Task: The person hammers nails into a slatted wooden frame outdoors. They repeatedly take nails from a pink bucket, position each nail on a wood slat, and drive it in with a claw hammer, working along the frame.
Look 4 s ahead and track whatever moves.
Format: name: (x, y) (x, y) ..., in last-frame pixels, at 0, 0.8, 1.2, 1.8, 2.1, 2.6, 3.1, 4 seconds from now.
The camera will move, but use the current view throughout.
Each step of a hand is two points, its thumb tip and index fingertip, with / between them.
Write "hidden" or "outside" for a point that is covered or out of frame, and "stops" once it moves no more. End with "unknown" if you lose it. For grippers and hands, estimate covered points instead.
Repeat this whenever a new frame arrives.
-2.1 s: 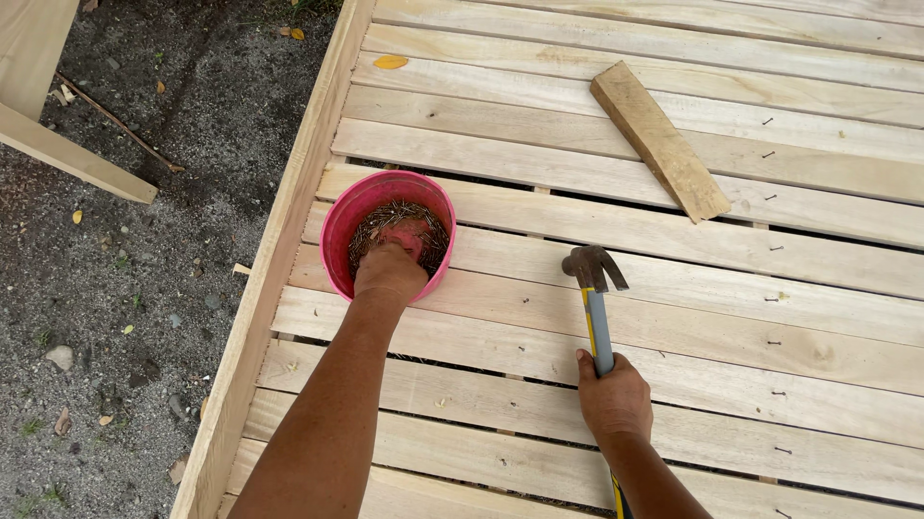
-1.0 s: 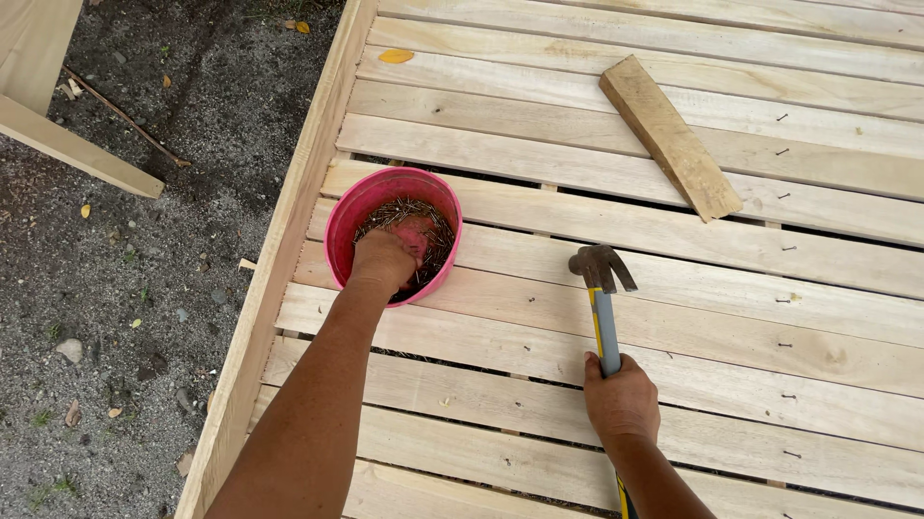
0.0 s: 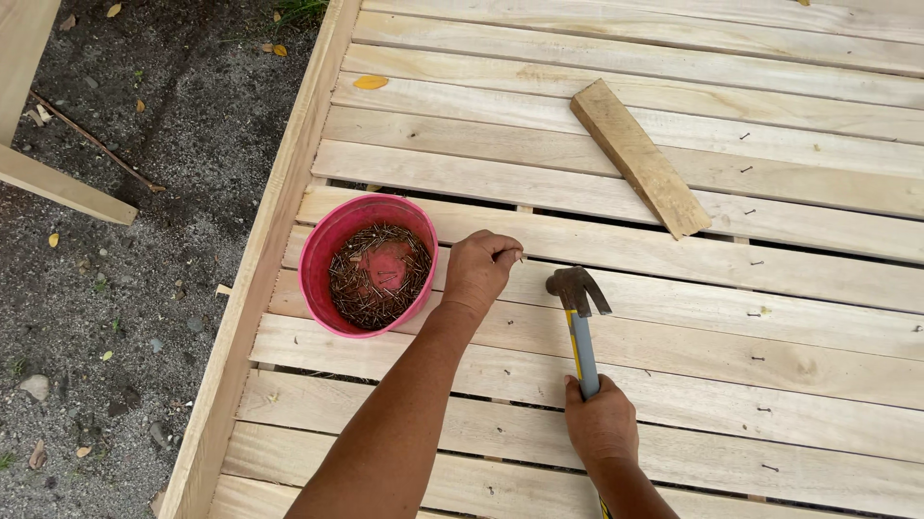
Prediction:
claw hammer with grey and yellow handle: (582, 349) (580, 352) (574, 345) (568, 342) (578, 331) (570, 328) (572, 329) (572, 246)
pink bucket of nails: (368, 265) (368, 265) (368, 265) (368, 265) (368, 265) (368, 265) (366, 264) (399, 176)
small metal nail: (520, 257) (521, 276) stops
left hand: (517, 251)/(520, 250) (518, 278)/(517, 277) (518, 280)/(518, 279) (476, 304)/(489, 283) (493, 306)/(491, 277) (503, 314)/(491, 283) (474, 264)/(453, 218) (425, 208)/(434, 187)
right hand: (569, 379)/(576, 406) (561, 381)/(573, 398) (552, 368)/(568, 384) (551, 362)/(571, 376) (551, 349)/(567, 364) (549, 352)/(566, 372) (551, 352)/(567, 379) (554, 263)/(570, 289)

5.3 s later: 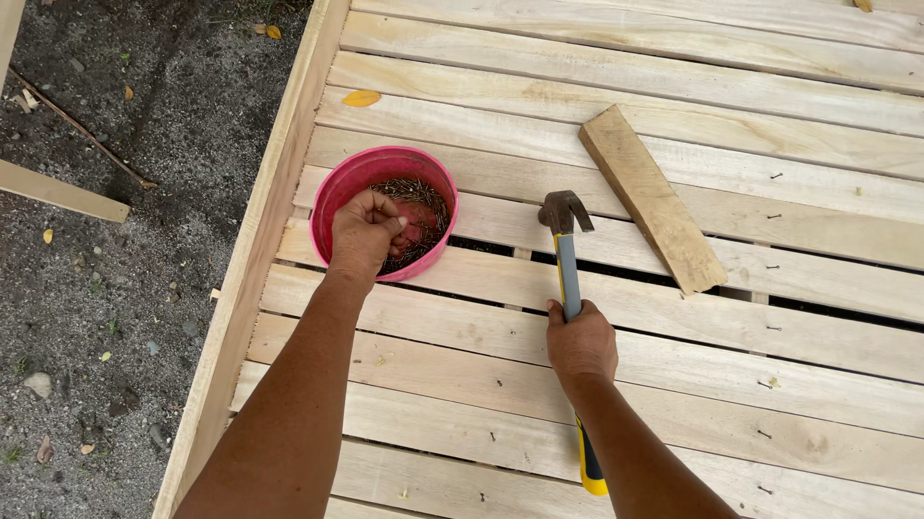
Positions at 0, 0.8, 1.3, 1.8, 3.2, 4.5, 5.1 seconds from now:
claw hammer with grey and yellow handle: (569, 281) (574, 295) (575, 308) (574, 318) (580, 321) (585, 281) (586, 280)
small metal nail: (393, 221) (506, 272) (510, 273) (525, 277) stops
left hand: (406, 218)/(401, 211) (508, 271)/(521, 267) (510, 273)/(508, 268) (513, 279)/(519, 276) (480, 301)/(490, 281) (458, 231)/(471, 207) (420, 246)/(435, 240)
right hand: (550, 302)/(562, 332) (553, 317)/(565, 340) (554, 328)/(570, 348) (556, 341)/(571, 357) (555, 344)/(572, 357) (562, 305)/(578, 327) (568, 300)/(579, 327)

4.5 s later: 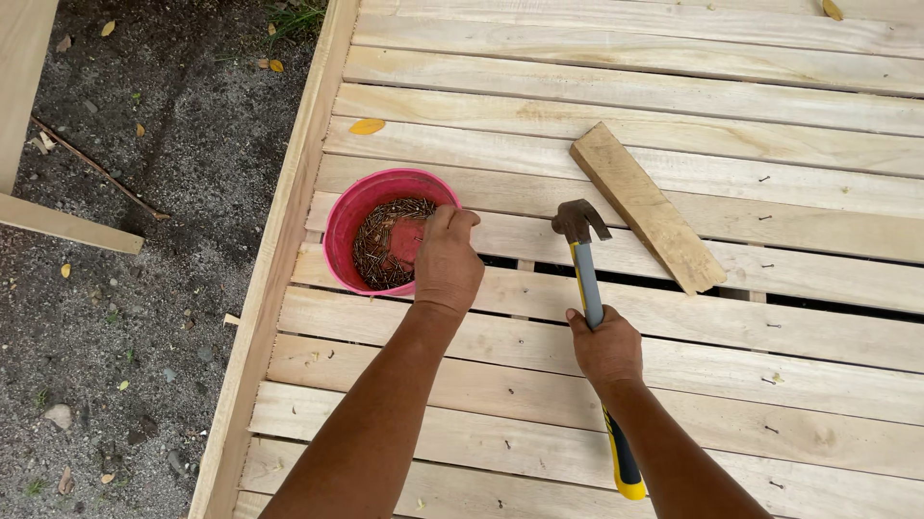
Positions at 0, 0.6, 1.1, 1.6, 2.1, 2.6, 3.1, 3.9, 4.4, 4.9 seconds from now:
claw hammer with grey and yellow handle: (588, 288) (589, 287) (590, 291) (589, 300) (587, 308) (586, 313) (588, 311) (591, 303) (581, 289) (579, 285)
pink bucket of nails: (391, 232) (391, 232) (391, 232) (391, 232) (391, 232) (383, 204) (382, 206) (381, 215) (377, 225) (377, 225)
left hand: (463, 246)/(474, 223) (426, 263)/(440, 256) (431, 262)/(450, 227) (444, 278)/(452, 261) (405, 251)/(398, 239) (400, 205)/(391, 202) (388, 256)/(363, 228) (374, 252)/(365, 230) (376, 267)/(380, 261) (381, 227)/(384, 221)
right hand: (567, 313)/(584, 334) (573, 308)/(585, 333) (575, 311)/(586, 337) (575, 318)/(583, 343) (574, 324)/(583, 351) (574, 327)/(581, 355) (575, 325)/(583, 350) (579, 321)/(586, 343) (571, 314)/(577, 336) (569, 311)/(580, 326)

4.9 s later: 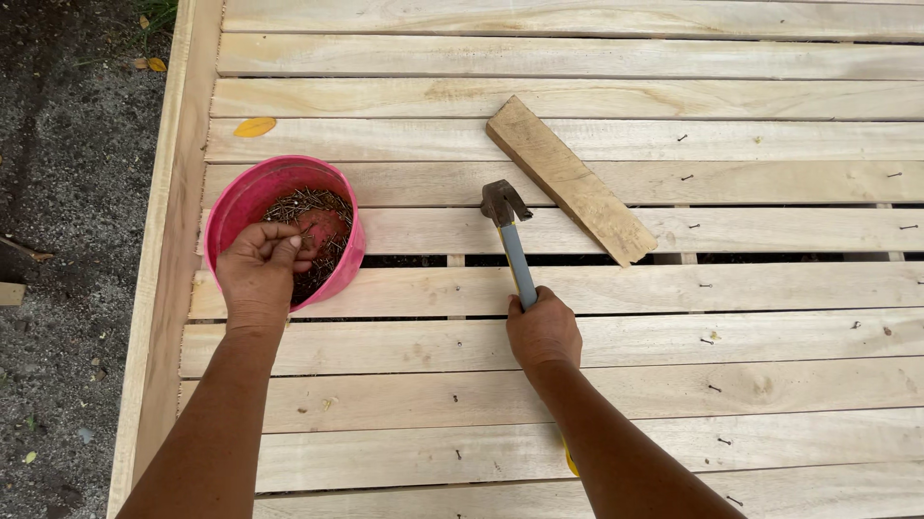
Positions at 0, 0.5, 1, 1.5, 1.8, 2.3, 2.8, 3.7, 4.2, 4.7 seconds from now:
claw hammer with grey and yellow handle: (518, 270) (520, 271) (518, 275) (525, 277) (524, 278) (525, 283) (522, 288) (516, 286) (511, 269) (518, 275)
small metal nail: (305, 231) (299, 244) (320, 234) (448, 218) (454, 227) stops
left hand: (296, 238)/(298, 230) (304, 251)/(294, 236) (313, 241)/(320, 230) (451, 220)/(450, 219) (455, 228)/(457, 229) (459, 232)/(461, 229) (457, 232)/(460, 229) (447, 238)/(450, 225) (424, 257)/(434, 246) (425, 259)/(434, 246)
right hand: (511, 298)/(525, 310) (512, 301)/(523, 318) (510, 303)/(523, 317) (512, 304)/(525, 322) (510, 305)/(525, 322) (508, 310)/(526, 319) (506, 316)/(526, 328) (503, 316)/(525, 328) (501, 300)/(522, 311) (502, 301)/(520, 315)

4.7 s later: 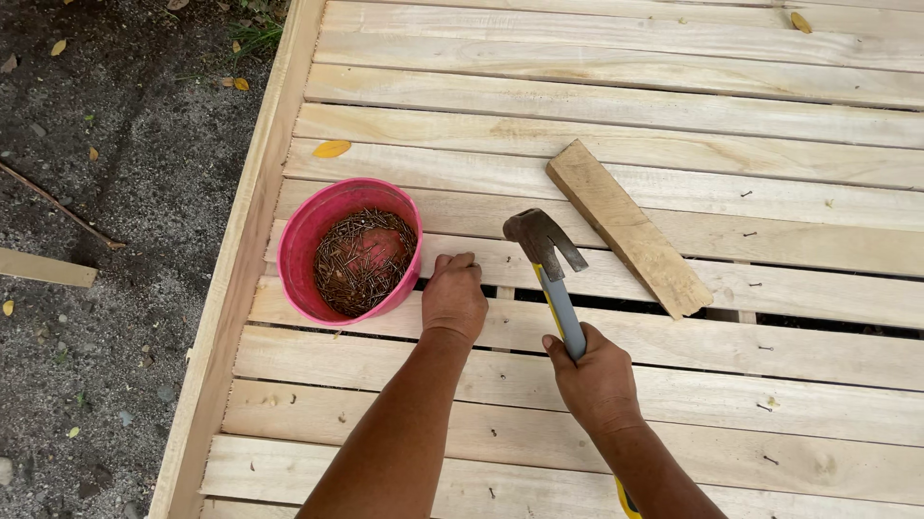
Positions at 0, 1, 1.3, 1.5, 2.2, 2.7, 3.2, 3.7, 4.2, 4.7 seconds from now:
claw hammer with grey and yellow handle: (563, 313) (562, 297) (562, 298) (563, 298) (562, 299) (569, 292) (572, 265) (567, 270) (556, 273) (567, 253)
small metal nail: hidden hidden (383, 255) (380, 253) (379, 256) (377, 217) (499, 199) (512, 211) stops
left hand: (469, 287)/(478, 275) (378, 262)/(395, 243) (389, 257)/(390, 248) (387, 251)/(386, 246) (379, 253)/(379, 248) (382, 217)/(382, 214) (497, 203)/(497, 202) (505, 217)/(509, 219) (509, 222)/(509, 222) (483, 232)/(485, 221)
right hand: (545, 338)/(560, 354) (554, 326)/(569, 337) (553, 326)/(569, 337) (554, 328)/(569, 340) (550, 327)/(566, 340) (554, 316)/(571, 331) (552, 292)/(569, 311) (549, 296)/(561, 319) (537, 296)/(556, 312) (543, 281)/(560, 296)

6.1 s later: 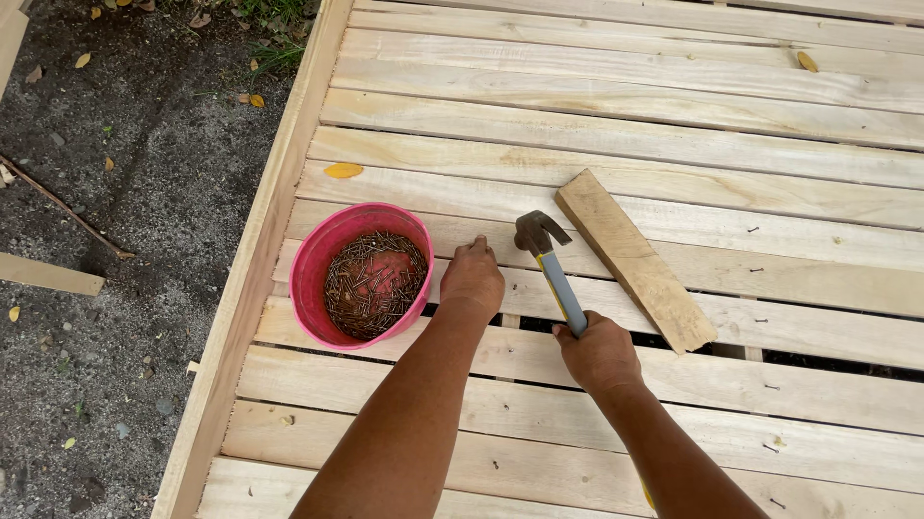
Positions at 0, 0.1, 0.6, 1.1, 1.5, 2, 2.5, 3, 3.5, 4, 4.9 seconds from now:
claw hammer with grey and yellow handle: (564, 297) (572, 291) (593, 284) (616, 266) (615, 267) (595, 265) (580, 252) (577, 256) (576, 252) (573, 251) (565, 260)
pink bucket of nails: (361, 277) (361, 277) (369, 249) stops
small metal nail: hidden hidden hidden hidden (404, 236) (412, 201) (510, 202) (524, 207) (525, 215) (522, 211) hidden
left hand: (486, 268)/(488, 246) (479, 256)/(487, 240) (429, 256)/(395, 196) (419, 247)/(426, 240) (404, 235)/(406, 233) (412, 197)/(407, 196) (514, 195)/(512, 195) (524, 204)/(523, 206) (525, 216)/(520, 217) (511, 224)/(510, 214) (408, 258)/(404, 235)
right hand: (554, 329)/(573, 340) (556, 320)/(576, 331) (571, 308)/(587, 326) (591, 287)/(615, 305) (589, 290)/(609, 310) (572, 288)/(591, 308) (559, 272)/(577, 294) (559, 280)/(575, 303) (556, 275)/(572, 296) (555, 280)/(570, 297) (541, 285)/(563, 304)

